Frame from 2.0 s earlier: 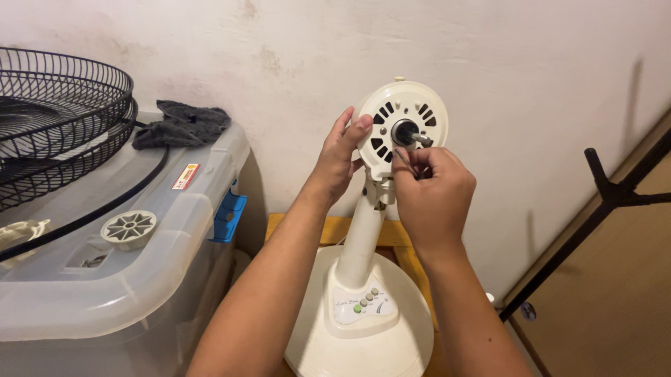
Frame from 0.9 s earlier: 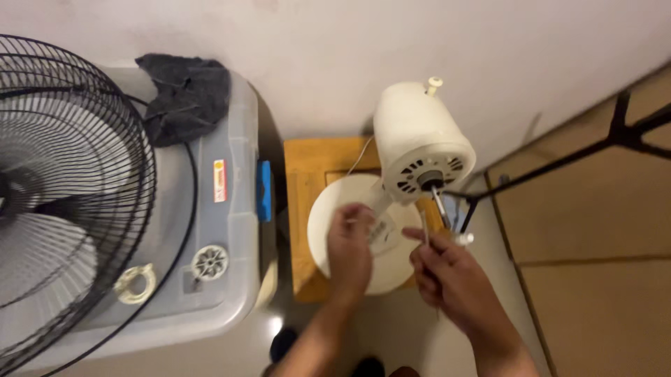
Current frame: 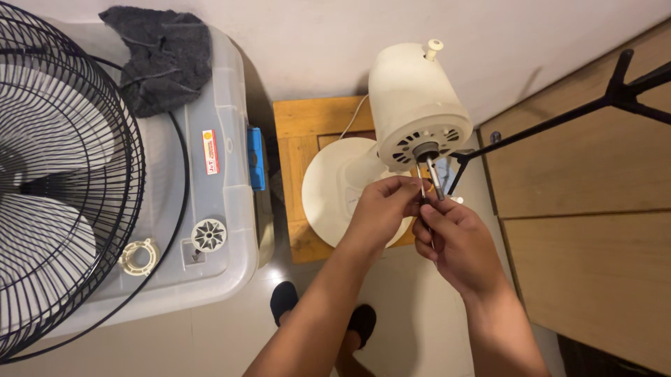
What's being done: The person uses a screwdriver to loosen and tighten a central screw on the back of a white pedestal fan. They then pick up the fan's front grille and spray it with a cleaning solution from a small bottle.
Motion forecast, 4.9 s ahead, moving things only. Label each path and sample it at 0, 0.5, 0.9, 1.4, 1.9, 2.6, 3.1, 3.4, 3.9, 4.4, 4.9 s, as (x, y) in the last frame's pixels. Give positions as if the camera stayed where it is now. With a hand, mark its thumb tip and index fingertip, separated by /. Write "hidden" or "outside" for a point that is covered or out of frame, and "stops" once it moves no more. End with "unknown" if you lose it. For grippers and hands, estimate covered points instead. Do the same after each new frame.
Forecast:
black-handled screwdriver: (426, 205) (429, 208) (432, 198) (445, 220) (433, 215) (431, 216) (430, 214) stops
left hand: (416, 180)/(427, 188) (415, 179)/(426, 184) (419, 185)/(430, 188) (430, 203)/(438, 196) (418, 192)/(427, 194) (417, 190)/(428, 192) stops
right hand: (428, 209)/(416, 206) (434, 203)/(417, 198) (428, 209)/(417, 206) (455, 237)/(442, 230) (452, 229)/(437, 232) (448, 228)/(434, 235) (449, 225)/(435, 231) (450, 224)/(437, 229) (445, 229)/(436, 230) (447, 229)/(436, 229) (450, 224)/(437, 228)

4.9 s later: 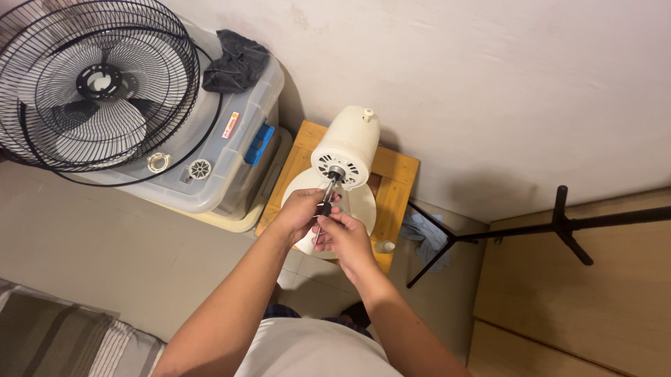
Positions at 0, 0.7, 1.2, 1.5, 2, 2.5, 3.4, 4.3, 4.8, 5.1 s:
left hand: (325, 193)/(337, 199) (326, 193)/(336, 200) (331, 195)/(342, 200) (328, 193)/(340, 201) (328, 192)/(338, 199) (325, 178)/(325, 191) (334, 189)/(327, 198) (335, 191)/(326, 200) (330, 192)/(323, 199) (328, 191)/(321, 198)
right hand: (323, 218)/(318, 219) (320, 215)/(317, 219) (328, 212)/(322, 213) (323, 211)/(320, 213) (323, 211)/(319, 215) (330, 210)/(323, 211) (327, 217)/(328, 212) (325, 215)/(324, 211) (319, 210)/(317, 212) (328, 206)/(322, 206)

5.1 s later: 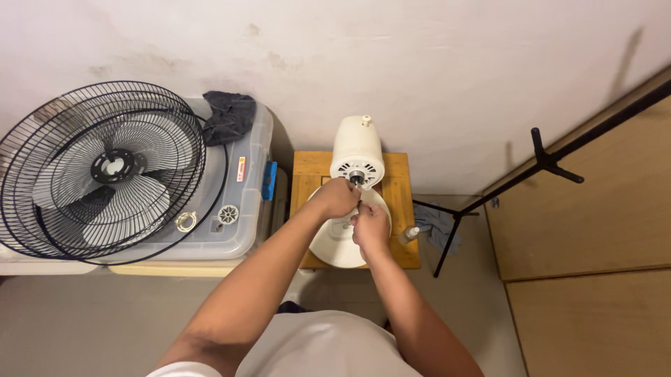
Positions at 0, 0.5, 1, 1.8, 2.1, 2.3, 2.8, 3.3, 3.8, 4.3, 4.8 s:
black-handled screwdriver: (361, 205) (360, 207) (360, 212) stops
left hand: (359, 191)/(353, 201) (360, 190)/(354, 202) (360, 198)/(353, 210) (360, 199)/(354, 213) (359, 199)/(355, 213) (359, 199)/(354, 212) (359, 200)/(354, 211) (359, 201)/(353, 213) (358, 201)/(353, 209) (358, 201)/(352, 210) (352, 205)/(350, 220)

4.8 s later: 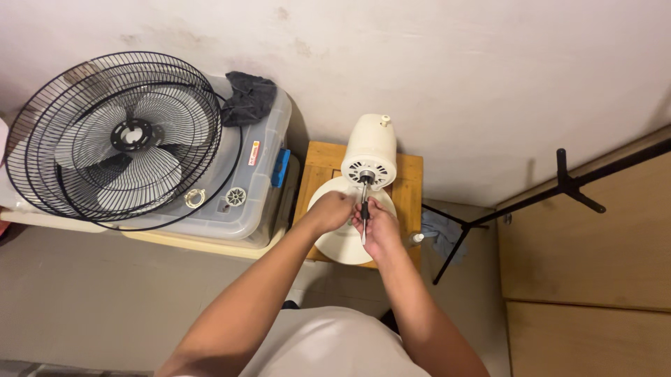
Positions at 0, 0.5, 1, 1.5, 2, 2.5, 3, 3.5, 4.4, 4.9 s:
left hand: (357, 199)/(353, 215) (361, 230)/(362, 235) (354, 206)/(351, 216) (363, 200)/(355, 207) (371, 190)/(354, 198) (405, 145)/(378, 103) (393, 146)/(371, 107) stops
right hand: (371, 202)/(365, 198) (368, 201)/(362, 202) (357, 207)/(358, 215) (365, 205)/(358, 216) (365, 208)/(359, 210) (358, 205)/(353, 213) (363, 208)/(351, 205) (359, 204)/(352, 205) stops

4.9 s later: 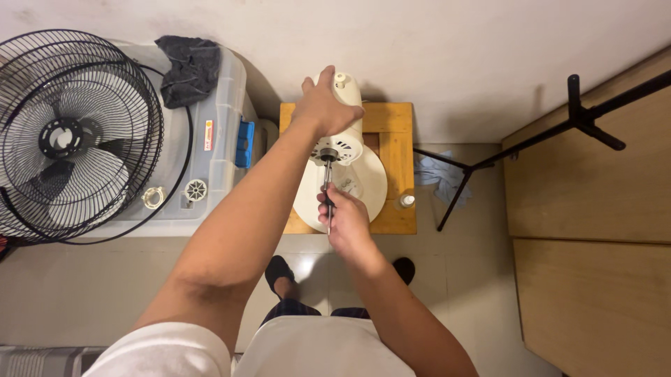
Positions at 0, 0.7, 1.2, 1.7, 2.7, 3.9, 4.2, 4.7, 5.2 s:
black-handled screwdriver: (328, 200) (329, 197) (328, 193) (329, 192) (328, 187) (338, 222) (341, 232) (335, 229) (348, 225)
left hand: (358, 115)/(326, 65) (359, 116)/(326, 64) (357, 116)/(324, 64) (358, 116)/(323, 65) (357, 117)/(323, 65) (320, 107)/(283, 79) (190, 205)/(182, 198) (183, 199)/(187, 196) (181, 200)/(183, 196)
right hand: (332, 188)/(325, 189) (333, 185)/(331, 188) (331, 175)/(323, 184) (332, 178)/(327, 186) (328, 172)/(326, 179) (336, 207)/(325, 206) (336, 223)/(331, 211) (327, 220)/(323, 212) (339, 216)/(334, 209)

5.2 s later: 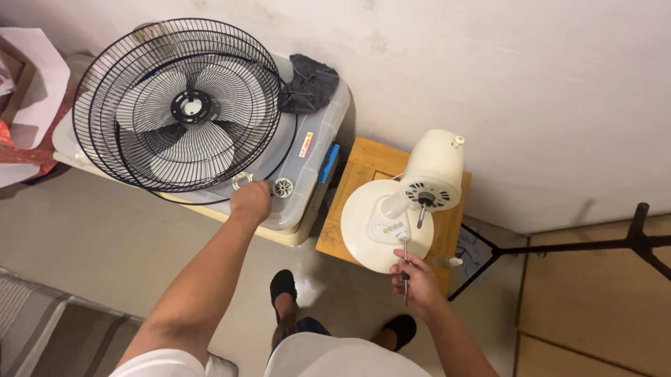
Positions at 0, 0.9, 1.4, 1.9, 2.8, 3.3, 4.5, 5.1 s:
black-handled screwdriver: (406, 273) (402, 275) (435, 288) (456, 294) (459, 296) (449, 271) (444, 242) (442, 249)
small metal screw: hidden hidden (402, 258) (418, 260) (443, 259) (445, 238) (447, 215) (450, 211)
left hand: (261, 196)/(262, 192) (341, 236)/(342, 245) (398, 254)/(391, 263) (416, 257)/(409, 266) (442, 255)/(450, 262) (441, 239)/(453, 238) (442, 214)/(448, 216) (445, 214)/(452, 217)
right hand: (402, 262)/(395, 254) (395, 283)/(395, 269) (428, 292)/(425, 275) (449, 298)/(445, 278) (452, 302)/(453, 278) (445, 276)/(446, 270) (441, 247)/(442, 242) (444, 239)/(435, 237)

